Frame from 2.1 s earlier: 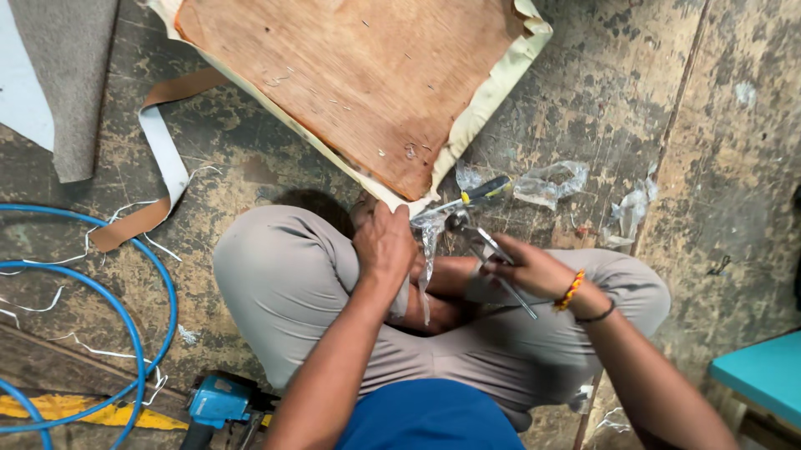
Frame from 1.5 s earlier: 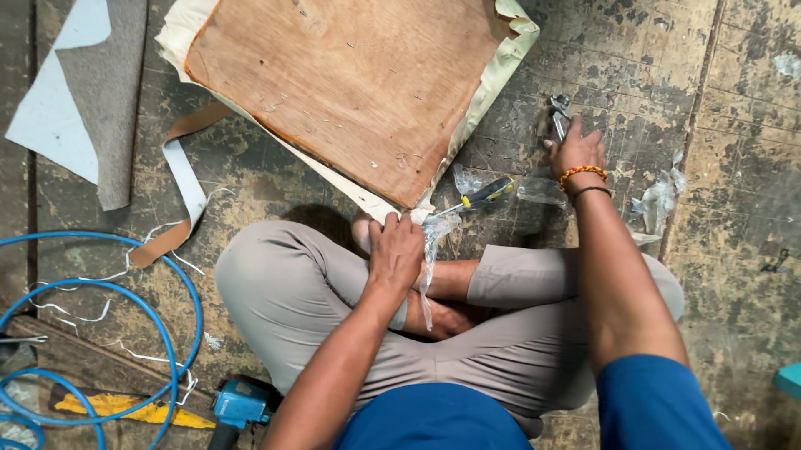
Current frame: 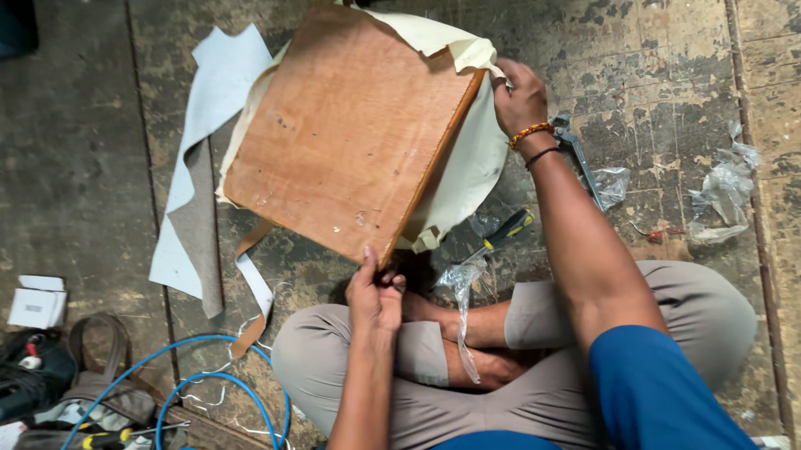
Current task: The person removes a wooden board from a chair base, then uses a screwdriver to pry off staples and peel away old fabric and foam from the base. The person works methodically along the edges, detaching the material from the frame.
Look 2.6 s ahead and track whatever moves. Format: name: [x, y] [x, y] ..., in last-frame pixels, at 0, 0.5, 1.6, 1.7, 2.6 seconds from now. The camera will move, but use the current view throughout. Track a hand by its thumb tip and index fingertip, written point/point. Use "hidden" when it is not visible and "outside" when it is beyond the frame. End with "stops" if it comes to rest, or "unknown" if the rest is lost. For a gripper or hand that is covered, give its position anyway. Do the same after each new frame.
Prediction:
wooden seat board with orange foam: [350, 135] [306, 137] [191, 87] [205, 93] [131, 151]
loose cream vinyl seat cover: [451, 144] [406, 149] [378, 140] stops
left hand: [366, 249]/[373, 254] [228, 253]/[238, 242] [55, 113]/[79, 116] [82, 116]/[105, 121] [134, 329]/[140, 318]
right hand: [498, 69]/[500, 44] [496, 61]/[520, 40] [455, 217]/[453, 198] [455, 224]/[453, 202] [441, 251]/[441, 234]

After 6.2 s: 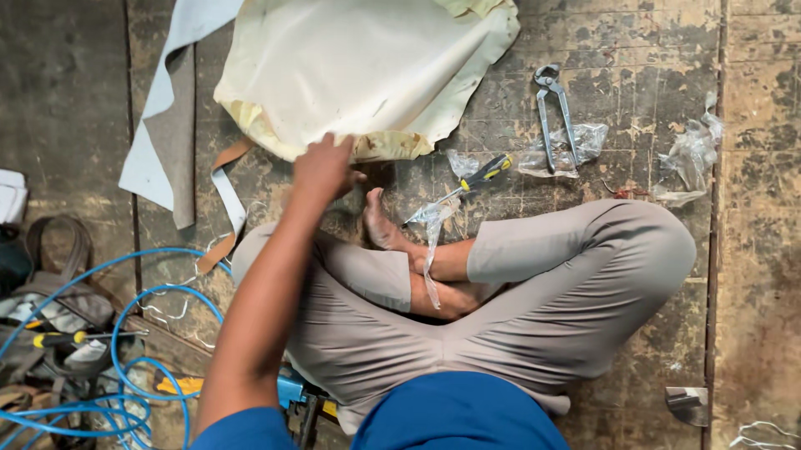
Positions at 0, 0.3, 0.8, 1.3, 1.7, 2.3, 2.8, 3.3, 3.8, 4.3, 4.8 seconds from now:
loose cream vinyl seat cover: [363, 69] [360, 66] [346, 34] [223, 59] [88, 87] outside [16, 162] [89, 158] [156, 150] [209, 134] [213, 120]
brown and white vinyl strip: [229, 200] [229, 200] [229, 200] [229, 200] [229, 200] [301, 116] [308, 122] [344, 118] [503, 92] stops
left hand: [352, 167]/[350, 134] [362, 146]/[379, 112] [327, 100]/[333, 89] unknown

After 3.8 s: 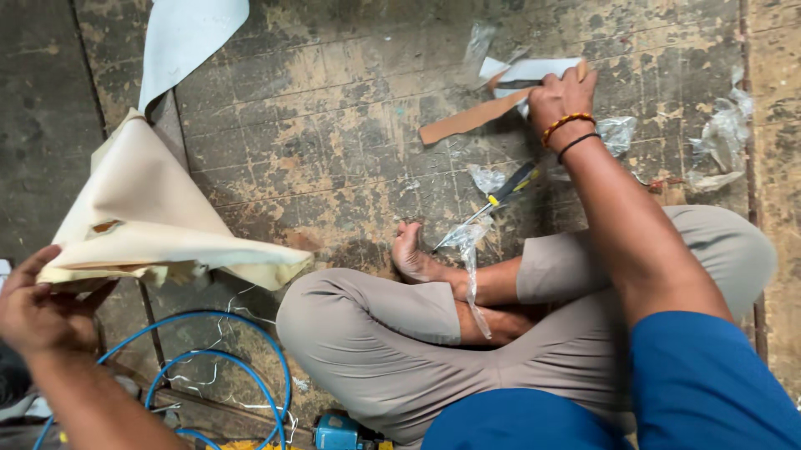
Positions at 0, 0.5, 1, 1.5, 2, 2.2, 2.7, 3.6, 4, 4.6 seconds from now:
loose cream vinyl seat cover: [156, 219] [210, 191] [210, 175] [206, 180] [200, 184] [202, 181] [213, 176] [520, 106] [724, 88] [709, 83]
metal pincers: [574, 111] [574, 111] [565, 118] [564, 92] [714, 187] [714, 240] [713, 332] stops
black and yellow screwdriver: [496, 199] [496, 199] [496, 199] [496, 199] [496, 199] [496, 199] [496, 199] [682, 140] outside [564, 187]
long clear plastic scrap: [468, 252] [468, 252] [468, 252] [468, 252] [468, 252] [468, 252] [468, 252] [726, 47] hidden hidden
crumpled clear plastic scrap: [612, 134] [612, 134] [612, 134] [612, 134] [612, 134] [612, 134] [579, 151] [722, 126] hidden hidden
left hand: [50, 286]/[53, 250] [225, 194]/[214, 184] [269, 170]/[236, 169] [294, 162]/[243, 156] [287, 158]/[255, 165] [292, 163]/[250, 174] [299, 197]/[273, 189] [662, 127]/[659, 106] [661, 181]/[647, 163] [535, 162]/[563, 178]
right hand: [532, 102]/[533, 99] [381, 171]/[387, 147] [544, 131]/[593, 99] [551, 100]/[568, 94] [731, 208]/[712, 203] [691, 289]/[698, 288] [611, 166]/[610, 160] [737, 129]/[738, 111] [771, 129]/[798, 114] [640, 169]/[620, 162]

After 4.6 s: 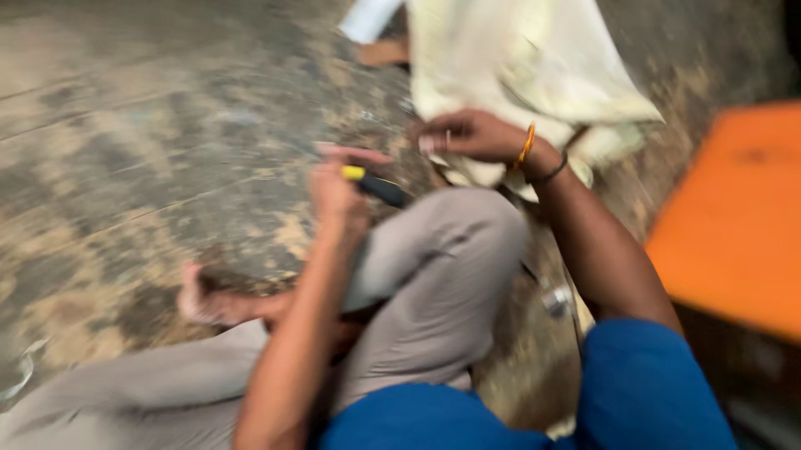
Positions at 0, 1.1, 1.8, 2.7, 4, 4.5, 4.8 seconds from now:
black and yellow screwdriver: [360, 179] [93, 286] outside outside outside outside outside
small shiny metal magnet piece: [557, 301] [557, 311] [531, 137] [227, 106] [280, 141] [367, 107] [330, 96]
left hand: [335, 148]/[372, 160] [8, 236]/[11, 236] outside outside outside outside outside
right hand: [428, 147]/[414, 139] [545, 320]/[559, 295] [552, 147]/[556, 134] [269, 119]/[254, 117] [315, 137]/[294, 138] [406, 126]/[393, 124] [361, 104]/[338, 105]

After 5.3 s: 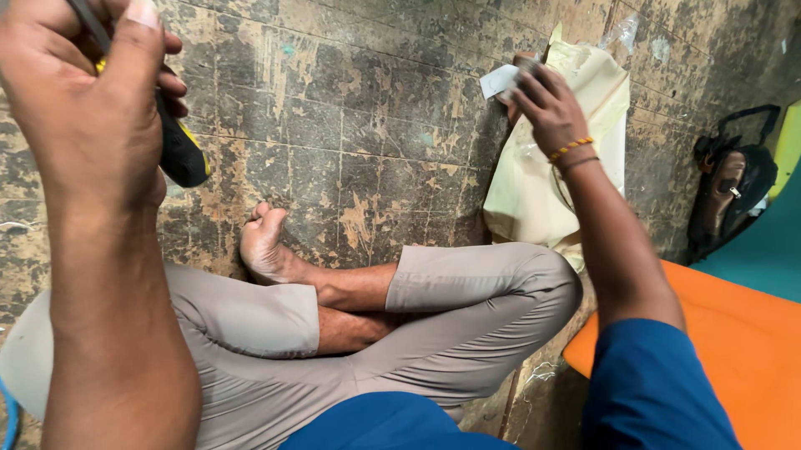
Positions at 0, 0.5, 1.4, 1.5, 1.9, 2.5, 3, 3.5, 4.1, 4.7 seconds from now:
black and yellow screwdriver: [156, 112] [150, 106] [169, 92] [170, 93] [192, 109] [311, 135] [261, 128] [228, 103] [119, 89] [145, 90]
small shiny metal magnet piece: [523, 75] [528, 76] [549, 93] [551, 95] [559, 101] [545, 180] stops
left hand: [144, 18]/[148, 37] [148, 20]/[151, 39] [217, 54]/[205, 53] [215, 60]/[205, 59] [232, 75]/[220, 75] [300, 92]/[316, 96] [237, 81]/[274, 78] [199, 52]/[233, 48] outside/[122, 4] [191, 52]/[188, 46]

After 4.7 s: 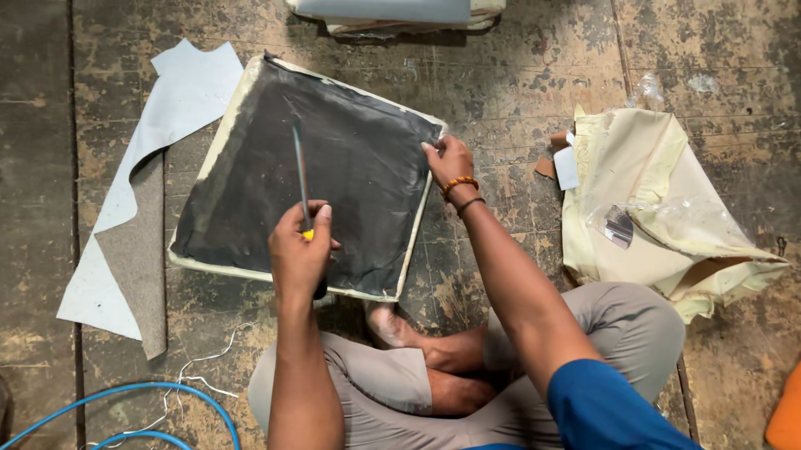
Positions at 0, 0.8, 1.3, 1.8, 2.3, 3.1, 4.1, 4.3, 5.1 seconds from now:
black and yellow screwdriver: [308, 233] [334, 230] [408, 248] [466, 205] [450, 207] [449, 206] [335, 202] stops
square cream upholstered seat with plywood base: [313, 177] [301, 196] [298, 201] [298, 199] [300, 199] [308, 206] [316, 159] stops
black backing fabric: [313, 177] [301, 196] [298, 204] [295, 202] [286, 200] [206, 268] [280, 299] [284, 294] [305, 306]
left hand: [327, 208]/[326, 206] [355, 210]/[352, 212] [415, 223]/[418, 233] [427, 224]/[430, 202] [423, 223]/[419, 220] [251, 338]/[219, 291] [210, 249]/[202, 248] [226, 241]/[201, 248] [319, 287]/[315, 279]
right hand: [421, 143]/[436, 143] [418, 164]/[421, 176] [418, 264]/[415, 257] [443, 207]/[452, 205] [424, 205]/[429, 202] [422, 208]/[430, 203] [323, 213]/[338, 205] [322, 216]/[336, 208] [318, 219]/[330, 208]

